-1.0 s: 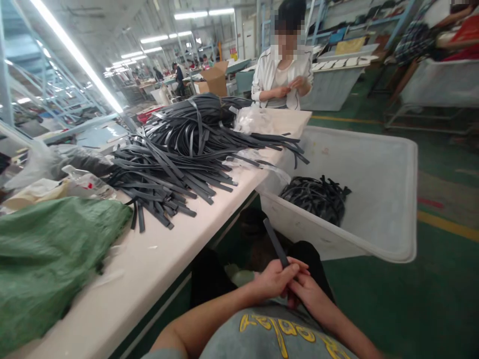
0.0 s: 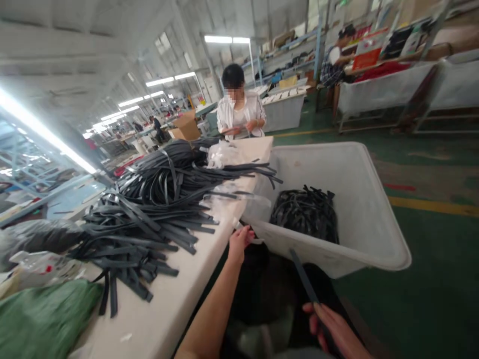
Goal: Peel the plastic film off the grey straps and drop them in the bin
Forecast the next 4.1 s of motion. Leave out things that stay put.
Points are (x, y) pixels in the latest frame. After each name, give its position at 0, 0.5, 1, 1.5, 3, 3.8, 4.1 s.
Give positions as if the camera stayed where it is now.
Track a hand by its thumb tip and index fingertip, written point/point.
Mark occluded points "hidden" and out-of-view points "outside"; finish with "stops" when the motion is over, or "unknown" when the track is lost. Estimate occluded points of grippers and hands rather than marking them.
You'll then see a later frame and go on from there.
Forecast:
grey strap: (310, 291) (244, 267) (233, 267) (271, 296) (281, 317) (282, 319) (278, 322)
clear plastic film strip: (243, 230) (239, 276) (245, 305) (234, 268) (229, 269) (228, 272) (235, 272)
left hand: (248, 228)/(250, 230) (249, 286)/(253, 283) (259, 327)/(262, 323) (233, 273)/(236, 278) (235, 273)/(240, 277) (235, 276)/(241, 281) (246, 283)/(250, 286)
right hand: (314, 306)/(303, 315) (244, 270)/(240, 281) (231, 275)/(231, 281) (277, 303)/(278, 317) (289, 334)/(296, 349) (287, 330)/(294, 345) (278, 327)/(287, 343)

